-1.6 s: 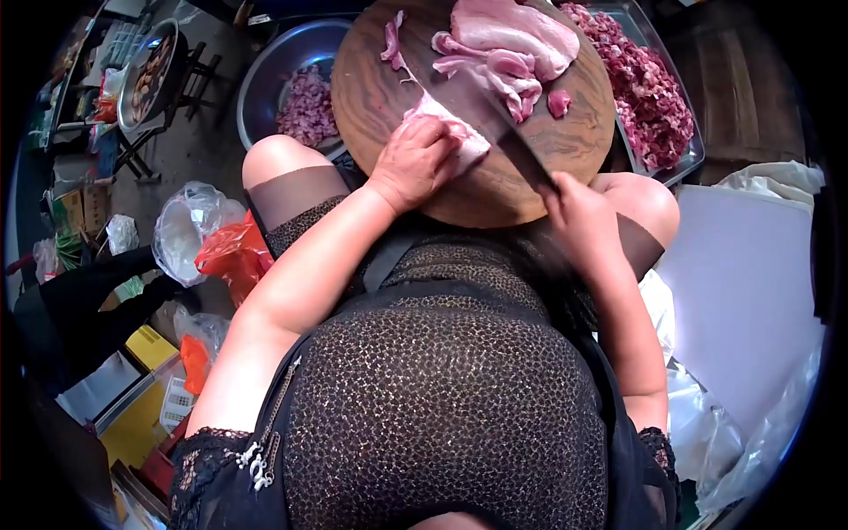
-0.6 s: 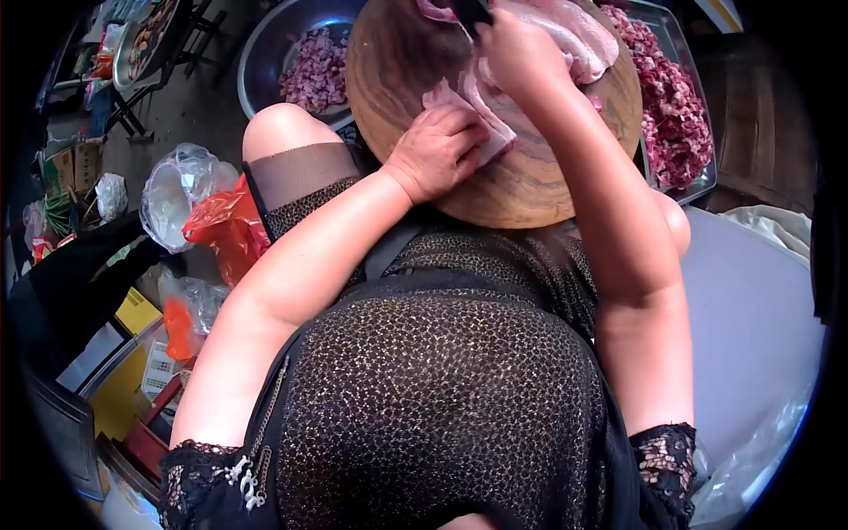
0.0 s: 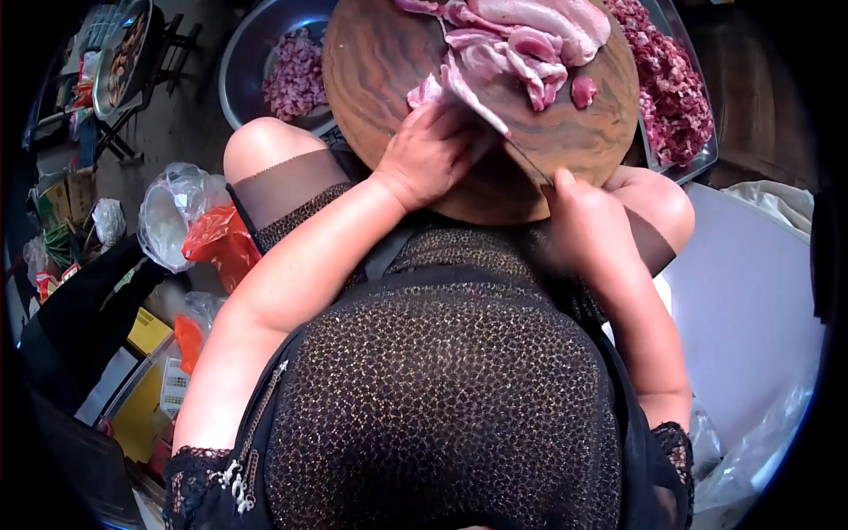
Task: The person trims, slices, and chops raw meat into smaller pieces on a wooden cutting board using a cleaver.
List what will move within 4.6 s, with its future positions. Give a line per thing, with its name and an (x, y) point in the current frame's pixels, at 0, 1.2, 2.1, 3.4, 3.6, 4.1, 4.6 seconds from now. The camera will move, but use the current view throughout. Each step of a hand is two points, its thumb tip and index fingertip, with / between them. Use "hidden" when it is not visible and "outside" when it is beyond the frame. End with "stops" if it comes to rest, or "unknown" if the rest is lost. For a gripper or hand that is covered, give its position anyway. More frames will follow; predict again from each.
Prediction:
cleaver with wooden handle: (514, 152) (496, 142) (508, 121) (524, 168) (504, 165) (379, 72) (489, 118)
small chunk of pork belly: (447, 106) (453, 114) (455, 119) (456, 127) (449, 123) (427, 118) (453, 124)
left hand: (480, 146)/(483, 130) (467, 157)/(483, 139) (461, 160)/(469, 140) (454, 165)/(467, 149) (458, 162)/(475, 145) (451, 159)/(462, 139) (456, 162)/(464, 145)
right hand: (555, 193)/(562, 194) (541, 191)/(552, 190) (547, 173)/(559, 169) (555, 210)/(564, 205) (543, 202)/(554, 203) (428, 104)/(450, 103) (531, 172)/(544, 163)

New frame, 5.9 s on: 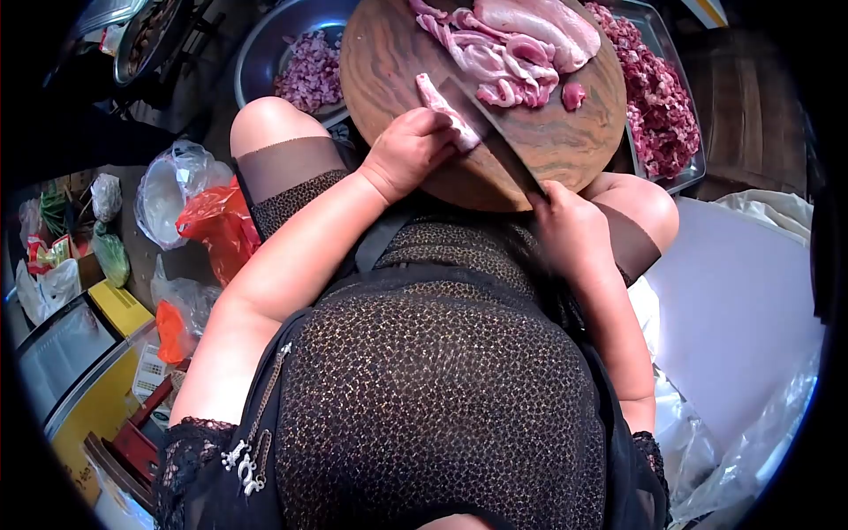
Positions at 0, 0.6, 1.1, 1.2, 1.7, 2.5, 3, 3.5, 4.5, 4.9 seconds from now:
cleaver with wooden handle: (502, 148) (416, 79) (525, 152) (543, 125) (528, 135) (507, 128) (511, 139) (473, 166) (469, 154) (434, 134)
small chunk of pork belly: (448, 115) (446, 110) (445, 106) (446, 124) (447, 130) (449, 124) (452, 145) (449, 148) (445, 144) (437, 145)
left hand: (449, 147)/(459, 132) (455, 145)/(457, 137) (448, 132)/(449, 118) (439, 134)/(435, 119) (438, 146)/(437, 115) (429, 129)/(439, 118) (439, 142)/(415, 122) (436, 160)/(449, 150) (436, 153)/(442, 140) (438, 139)/(446, 128)
right hand: (533, 193)/(546, 198) (460, 122)/(473, 125) (559, 189)/(575, 191) (567, 175)/(580, 181) (551, 192)/(553, 198) (532, 191)/(534, 187) (536, 207)/(538, 197) (507, 217)/(513, 215) (512, 208)/(521, 211) (479, 175)/(483, 175)

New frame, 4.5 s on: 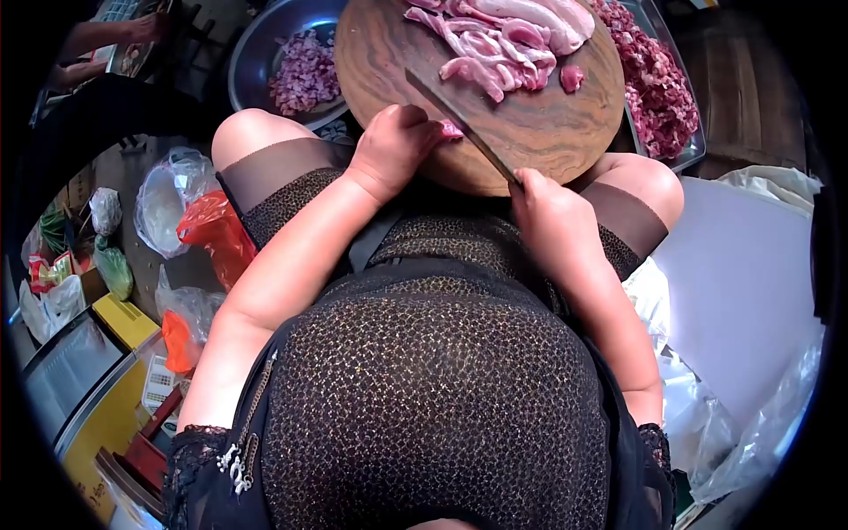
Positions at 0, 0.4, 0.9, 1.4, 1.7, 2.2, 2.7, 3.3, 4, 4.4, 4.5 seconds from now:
cleaver with wooden handle: (473, 136) (436, 119) (454, 136) (402, 117) (500, 67) (572, 115) stops
small chunk of pork belly: (447, 130) (439, 131) (428, 133) (430, 119) (442, 107) (479, 122) (448, 91) (290, 4) hidden hidden hidden
left hand: (438, 139)/(443, 126) (439, 125)/(447, 114) (422, 138)/(427, 124) (429, 134)/(436, 117) (442, 91)/(444, 77) (480, 137)/(472, 123) (456, 101)/(447, 86) outside (443, 138)/(439, 134) (517, 85)/(491, 73) (519, 78)/(496, 69)
right hand: (520, 189)/(528, 192) (484, 158)/(487, 158) (502, 183)/(515, 182) (455, 142)/(457, 142) (522, 125)/(521, 119) (575, 162)/(570, 163) (578, 160)/(574, 163) (573, 162)/(571, 165) (579, 163)/(578, 162) stops

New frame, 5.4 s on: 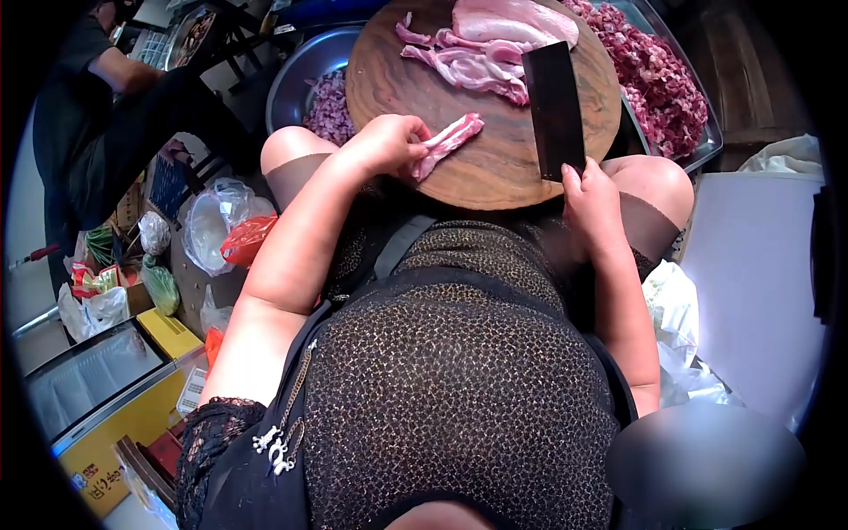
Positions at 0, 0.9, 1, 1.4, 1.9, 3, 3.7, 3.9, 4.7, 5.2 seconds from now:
cleaver with wooden handle: (556, 119) (550, 117) (543, 116) (535, 116) (491, 129) (472, 129) (481, 149) (452, 130) (438, 136) (445, 130)
bunch of fatty pork strips: (444, 144) (439, 145) (439, 145) (439, 145) (438, 142) (451, 117) (442, 124) (440, 128) (432, 135) (424, 143)
thin pink pork strip: hidden (408, 28) (409, 37) (431, 121) (445, 119) hidden hidden hidden hidden hidden
left hand: (425, 153)/(426, 146) (403, 26)/(406, 26) (395, 30)/(398, 27) (409, 120)/(414, 108) (440, 120)/(428, 105) (455, 142)/(463, 121) (450, 144)/(450, 132) (447, 144)/(448, 130) (435, 154)/(440, 138) (426, 163)/(425, 144)
right hand: (566, 166)/(568, 171) (563, 164)/(566, 168) (560, 161)/(565, 165) (555, 161)/(562, 166) (522, 171)/(532, 174) (522, 161)/(523, 160) (520, 183)/(532, 181) (500, 162)/(503, 161) (487, 168)/(493, 168) (486, 166)/(497, 160)

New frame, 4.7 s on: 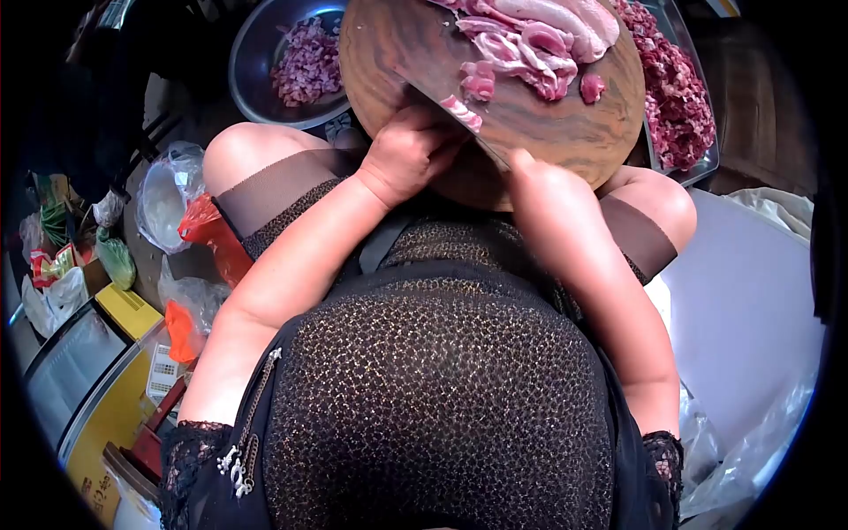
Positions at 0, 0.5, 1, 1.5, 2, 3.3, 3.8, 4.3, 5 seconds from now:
cleaver with wooden handle: (464, 129) (477, 125) (383, 70) (480, 179) (404, 57) (662, 117) (700, 125) (692, 120) (681, 116)
bunch of fatty pork strips: (452, 123) (443, 133) (440, 136) (436, 140) (427, 152) hidden hidden hidden hidden
handful of diced pork: (477, 79) (477, 79) (477, 79) (477, 79) hidden (286, 28) hidden hidden hidden
bunch of lean pork strips: hidden hidden hidden hidden hidden hidden hidden (648, 81) (628, 153)
left hand: (452, 146)/(463, 129) (441, 155)/(445, 134) (446, 157)/(449, 142) (436, 169)/(447, 150) (424, 165)/(407, 103) outside (493, 72)/(492, 55) (535, 31)/(545, 26) (495, 145)/(505, 113)
right hand: (518, 178)/(524, 179) (522, 180)/(533, 173) (441, 111)/(448, 104) (523, 227)/(539, 228) (449, 109)/(463, 101) (654, 166)/(656, 177) (689, 164)/(687, 176) (682, 159)/(680, 156) (671, 161)/(670, 156)

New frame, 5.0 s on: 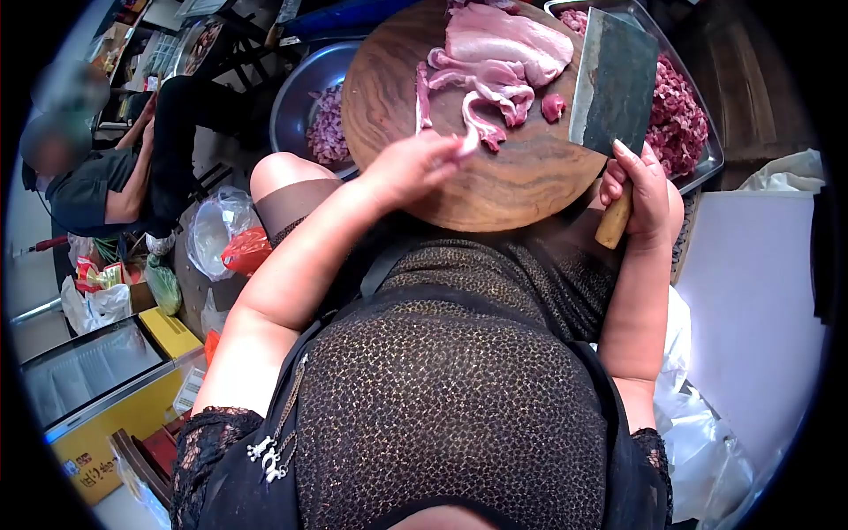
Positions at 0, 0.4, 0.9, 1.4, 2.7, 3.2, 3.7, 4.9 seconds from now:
cleaver with wooden handle: (615, 97) (461, 101) (383, 118) (601, 87) (596, 90) (595, 100) (595, 102) (630, 93)
bunch of lean pork strips: (423, 97) (423, 97) (420, 100) (418, 101) (450, 172) stops
curved fatty pork strip: (472, 125) (486, 164) (482, 206) (478, 121) (487, 126) hidden hidden hidden
flat slice of pork: (494, 81) (494, 81) (494, 81) (494, 81) (494, 81) (494, 81) (494, 81) (499, 53)
left hand: (454, 170)/(460, 142) (451, 197)/(471, 183) (458, 209)/(479, 203) (419, 77)/(402, 72) (469, 108)/(475, 104) (429, 98)/(430, 95) (464, 145)/(454, 135) (488, 55)/(485, 32)
right hand: (617, 144)/(619, 142) (508, 134)/(517, 133) (421, 131)/(431, 123) (608, 121)/(608, 135) (597, 119)/(601, 137) (597, 124)/(600, 140) (597, 128)/(598, 143) (624, 114)/(621, 124)

